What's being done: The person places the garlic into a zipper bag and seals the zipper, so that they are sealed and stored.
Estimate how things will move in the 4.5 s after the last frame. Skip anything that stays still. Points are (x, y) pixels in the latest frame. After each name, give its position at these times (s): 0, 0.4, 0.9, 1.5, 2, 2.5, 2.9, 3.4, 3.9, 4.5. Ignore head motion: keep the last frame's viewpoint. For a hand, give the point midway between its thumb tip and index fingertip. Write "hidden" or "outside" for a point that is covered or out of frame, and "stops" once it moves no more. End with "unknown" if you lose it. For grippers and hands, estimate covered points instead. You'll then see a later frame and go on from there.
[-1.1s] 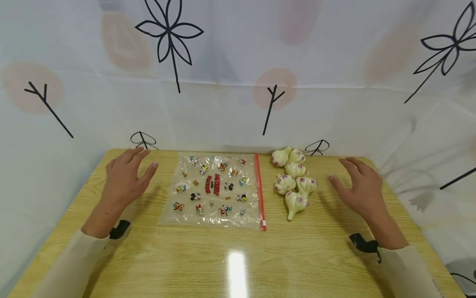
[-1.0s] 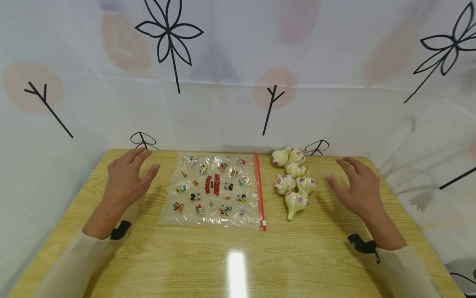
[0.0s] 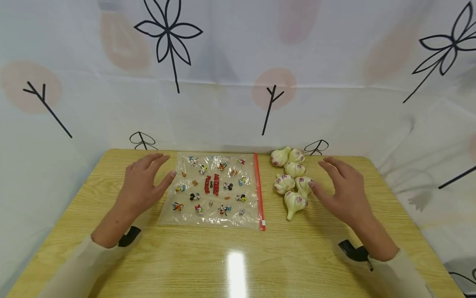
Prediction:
left hand: (177, 166) (186, 171) (199, 179) (213, 190) (222, 196) (233, 202) (242, 208) (239, 216) (234, 216) (232, 216)
right hand: (323, 174) (314, 179) (301, 185) (287, 194) (276, 203) (270, 205) (269, 205) (270, 204) (270, 204) (266, 201)

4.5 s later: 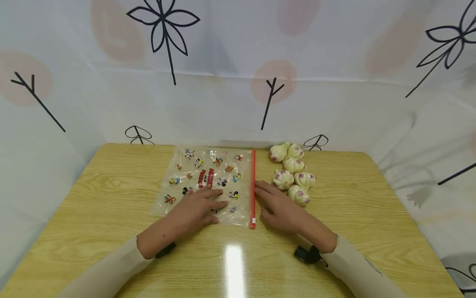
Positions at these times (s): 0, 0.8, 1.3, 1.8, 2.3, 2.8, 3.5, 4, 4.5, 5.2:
left hand: (230, 212) (224, 211) (224, 211) (234, 214) (261, 227) (268, 231) (260, 222) (251, 216) (247, 212) (253, 212)
right hand: (265, 198) (252, 188) stops

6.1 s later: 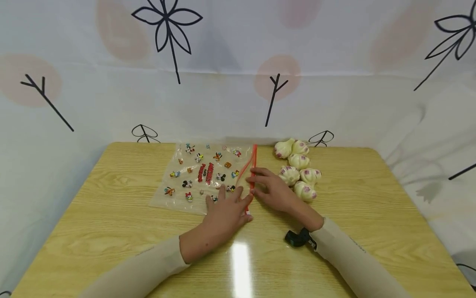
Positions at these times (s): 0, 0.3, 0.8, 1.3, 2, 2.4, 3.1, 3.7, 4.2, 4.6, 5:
white garlic bulb with purple streaks: (305, 191) (305, 191) (305, 191) (305, 191) (302, 194) (301, 197) (292, 199) (283, 193) (271, 186) (262, 178) (256, 174)
right hand: (255, 186) (261, 184) (291, 179) (306, 188) (302, 199) (303, 202) (295, 202) (285, 196) (273, 187) (265, 179) (260, 173)

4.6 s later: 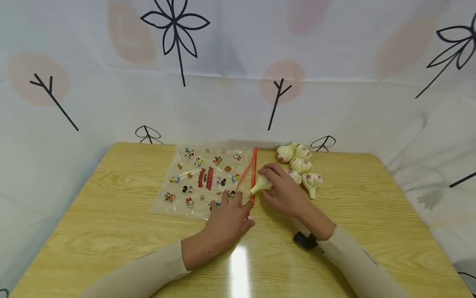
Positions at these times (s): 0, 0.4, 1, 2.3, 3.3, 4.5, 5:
white garlic bulb with purple streaks: (264, 181) (258, 178) (252, 170) (244, 165) (239, 165) (227, 159) (227, 159)
right hand: (267, 182) (262, 177) (258, 168) (253, 165) (247, 172) (255, 178) (269, 178)

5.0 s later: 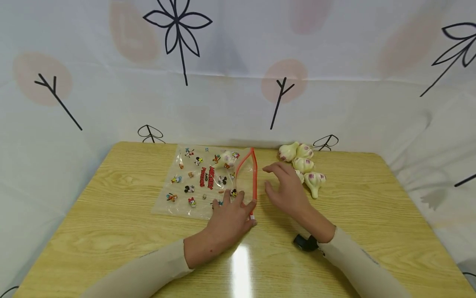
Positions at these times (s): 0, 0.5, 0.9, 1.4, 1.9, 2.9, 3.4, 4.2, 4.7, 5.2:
white garlic bulb with purple streaks: (297, 177) (297, 177) (297, 177) (290, 181) (280, 206) (270, 227) (272, 222) (271, 188) (257, 178) (248, 171)
right hand: (271, 177) (286, 177) (296, 178) (299, 177) (289, 191) (276, 225) (276, 224) (274, 189) (261, 178) (255, 171)

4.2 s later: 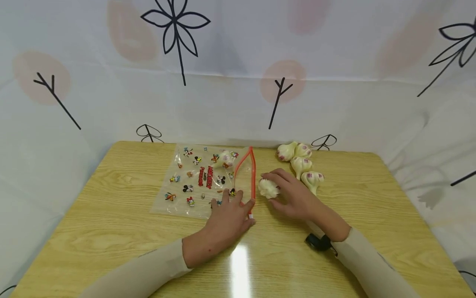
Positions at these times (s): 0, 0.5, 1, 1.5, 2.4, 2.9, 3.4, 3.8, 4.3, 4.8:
white garlic bulb with purple streaks: (269, 188) (255, 178) (246, 171) (242, 168) (227, 162) stops
right hand: (272, 189) (260, 177) (253, 171) (249, 171) (241, 169) (244, 171) (257, 170) (275, 172) (300, 174) (318, 170)

